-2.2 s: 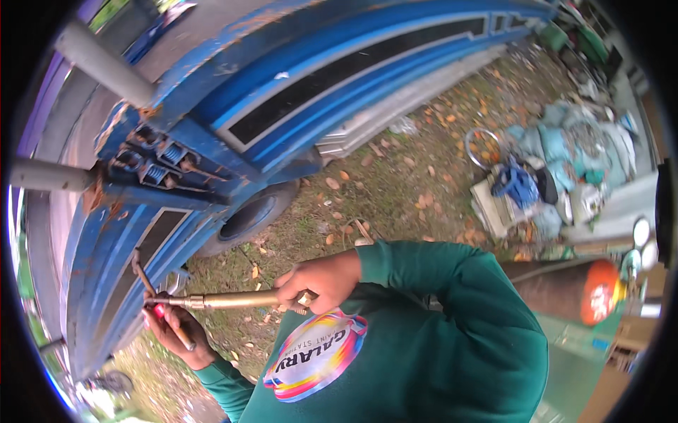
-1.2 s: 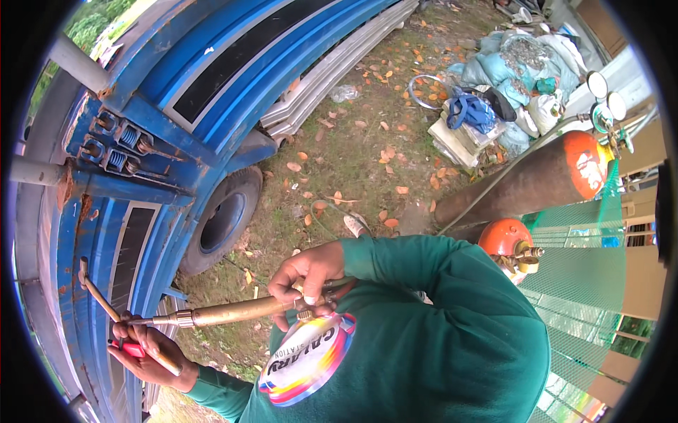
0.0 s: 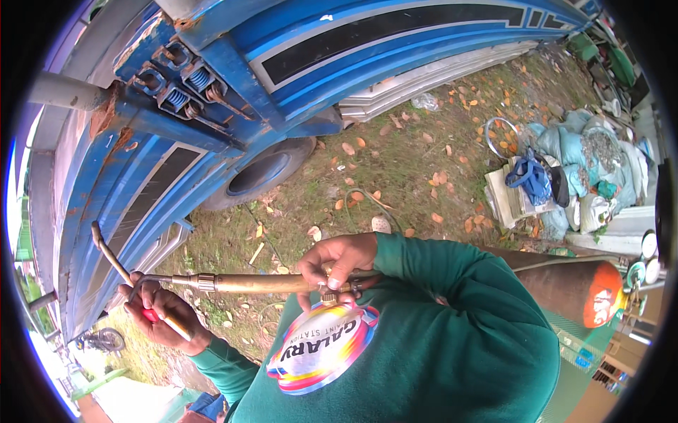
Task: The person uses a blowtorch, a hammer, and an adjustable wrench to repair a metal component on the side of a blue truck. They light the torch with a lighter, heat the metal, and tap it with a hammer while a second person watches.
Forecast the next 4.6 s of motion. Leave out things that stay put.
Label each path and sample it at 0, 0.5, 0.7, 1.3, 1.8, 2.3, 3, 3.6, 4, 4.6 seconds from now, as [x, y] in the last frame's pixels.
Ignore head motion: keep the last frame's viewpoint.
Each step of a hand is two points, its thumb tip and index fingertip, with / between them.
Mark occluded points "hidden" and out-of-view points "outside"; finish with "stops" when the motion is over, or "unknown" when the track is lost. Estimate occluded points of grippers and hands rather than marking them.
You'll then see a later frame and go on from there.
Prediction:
brass blowtorch: [246, 283] [245, 292] [245, 293] [250, 297] [254, 295] [251, 290] [257, 263] [289, 214] [291, 210] [262, 231]
wooden-handled hammer: [131, 283] [134, 302] [137, 310] [144, 324] [148, 325] [144, 320] [123, 314] [71, 187] [72, 180] [72, 180]
red lighter: [149, 314] [148, 336] [142, 341] [149, 351] [151, 353] [146, 347] [115, 339] [70, 209] [70, 197] [160, 252]
left hand: [128, 306]/[126, 284] [137, 330]/[138, 318] [142, 336]/[142, 325] [155, 348]/[152, 338] [155, 346]/[158, 335] [152, 339]/[150, 324] [123, 312]/[112, 288] [69, 209]/[67, 171] [72, 196]/[64, 167] [160, 232]/[169, 212]
right hand: [339, 289]/[329, 287] [338, 285]/[329, 285] [339, 284]/[331, 284] [343, 280]/[336, 276] [347, 273]/[338, 272] [350, 267]/[341, 267] [345, 256]/[328, 263] [358, 239]/[334, 236] [365, 243]/[337, 232] [338, 260]/[295, 217]

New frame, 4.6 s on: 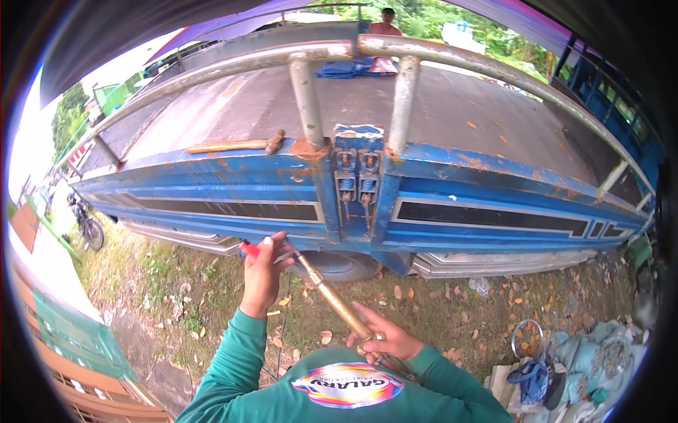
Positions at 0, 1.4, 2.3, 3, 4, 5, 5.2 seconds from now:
brass blowtorch: [333, 298] [393, 314] [391, 320] hidden [376, 325] [356, 322] [355, 321]
red lighter: [251, 250] [302, 251] [324, 287] [299, 389] [292, 296] [266, 285] [272, 283]
left hand: [266, 240]/[279, 235] [339, 247]/[357, 238] [367, 289]/[380, 287] [364, 381]/[378, 378] [323, 286]/[336, 291] [286, 270]/[307, 273] [287, 267]/[302, 271]
right hand: [365, 349]/[355, 306] [420, 351]/[391, 331] [425, 352]/[403, 353] [441, 369]/[423, 360] [424, 356]/[402, 351] [405, 348]/[386, 340] [402, 345]/[383, 337]

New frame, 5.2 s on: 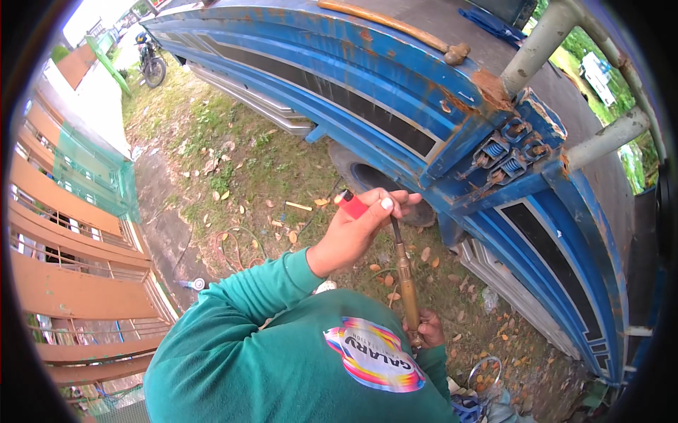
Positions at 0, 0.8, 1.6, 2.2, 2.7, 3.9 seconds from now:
brass blowtorch: [407, 287] [375, 247] [378, 254] [385, 247] [395, 238] [385, 247]
red lighter: [354, 206] [309, 178] [314, 163] [327, 163] [341, 165] [325, 144]
left hand: [383, 198]/[397, 212] [325, 169]/[334, 168] [309, 161]/[313, 175] [331, 166]/[335, 159] [339, 148]/[341, 148] [340, 144]/[341, 146]
right hand: [423, 329]/[410, 307] [409, 288]/[401, 283] [397, 303]/[399, 271] [392, 308]/[391, 279] [392, 308]/[397, 271] [388, 312]/[390, 276]

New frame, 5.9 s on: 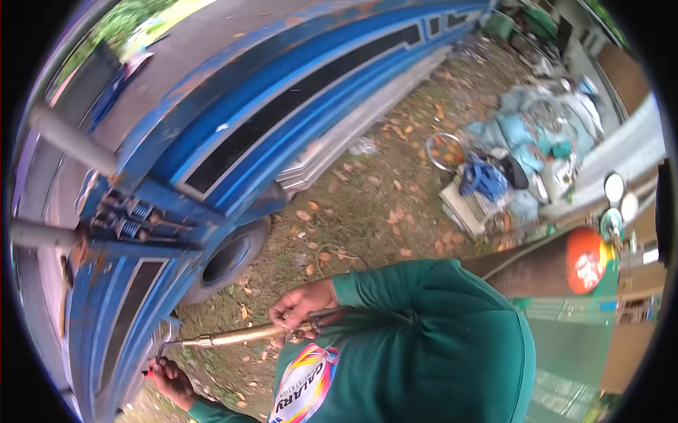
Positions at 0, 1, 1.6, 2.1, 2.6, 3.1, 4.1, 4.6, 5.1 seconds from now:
brass blowtorch: [235, 336] [248, 309] [254, 302] [245, 311] [219, 328] [206, 340] [209, 342] [210, 341] [211, 336]
red lighter: [150, 372] [152, 314] [182, 317] [170, 345] [181, 363] [172, 371] [166, 369] [166, 369] [165, 363]
left hand: [151, 363]/[152, 358] [145, 311]/[148, 302] [163, 310]/[174, 307] [157, 346]/[169, 338] [166, 370]/[177, 356] [163, 377]/[168, 368] [158, 376]/[161, 366] [159, 378]/[161, 365] [157, 374]/[160, 360]
right hand: [292, 328]/[289, 325] [299, 318]/[292, 316] [313, 319]/[288, 295] [302, 321]/[273, 301] [273, 337]/[245, 320] [262, 349]/[229, 331] [261, 352]/[231, 331] [264, 351]/[233, 332] [265, 347]/[234, 327]

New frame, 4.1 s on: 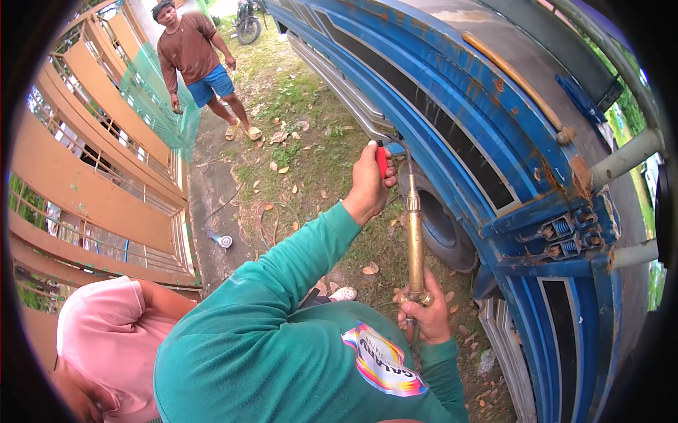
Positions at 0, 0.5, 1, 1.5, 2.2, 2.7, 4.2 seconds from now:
brass blowtorch: [415, 238] [415, 239] [420, 243] [425, 229] [398, 195] [400, 189] [415, 190]
red lighter: [381, 160] [383, 161] [390, 162] [280, 117] [232, 102] [230, 84] [319, 90]
yellow-handled screwdriver: hidden hidden hidden hidden [221, 50] [218, 73] [288, 65]
left hand: [372, 143]/[386, 155] [372, 145]/[388, 156] [378, 145]/[395, 157] [279, 113]/[281, 117] [224, 81]/[231, 87] [224, 70]/[228, 73] [309, 65]/[328, 63]
right hand: [404, 304]/[417, 264] [403, 306]/[417, 265] [408, 309]/[422, 268] [412, 291]/[426, 256] [401, 232]/[412, 213] [409, 223]/[417, 208] [441, 235]/[427, 201]

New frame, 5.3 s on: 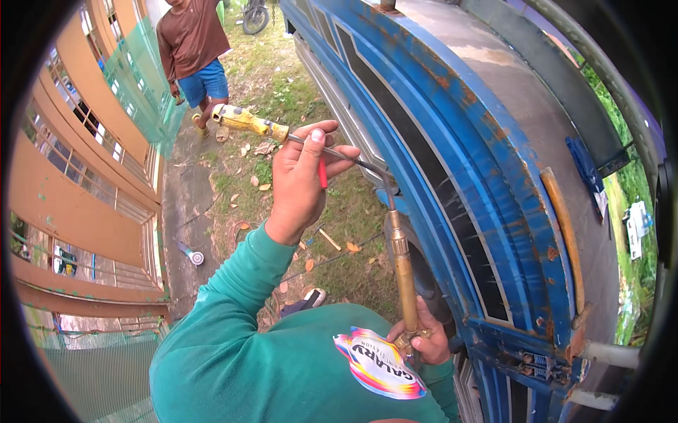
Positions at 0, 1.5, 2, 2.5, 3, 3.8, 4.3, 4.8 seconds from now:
brass blowtorch: [405, 277] [399, 290] [398, 292] [392, 301] [398, 311] outside outside outside
red lighter: [323, 174] hidden [330, 203] [332, 210] [350, 217] [482, 415] outside hidden
yellow-handled screwdriver: [284, 133] [313, 151] [331, 159] [345, 169] [386, 172] [514, 408] outside outside
left hand: [319, 133]/[336, 126] [337, 162]/[346, 162] [341, 172]/[355, 175] [342, 175]/[350, 179] [369, 174]/[376, 184] [527, 362]/[514, 371] outside outside
right hand: [413, 342]/[418, 296] [408, 356]/[417, 310] [415, 355]/[413, 314] [409, 364]/[408, 325] [403, 379]/[412, 338] outside/[423, 422] outside outside

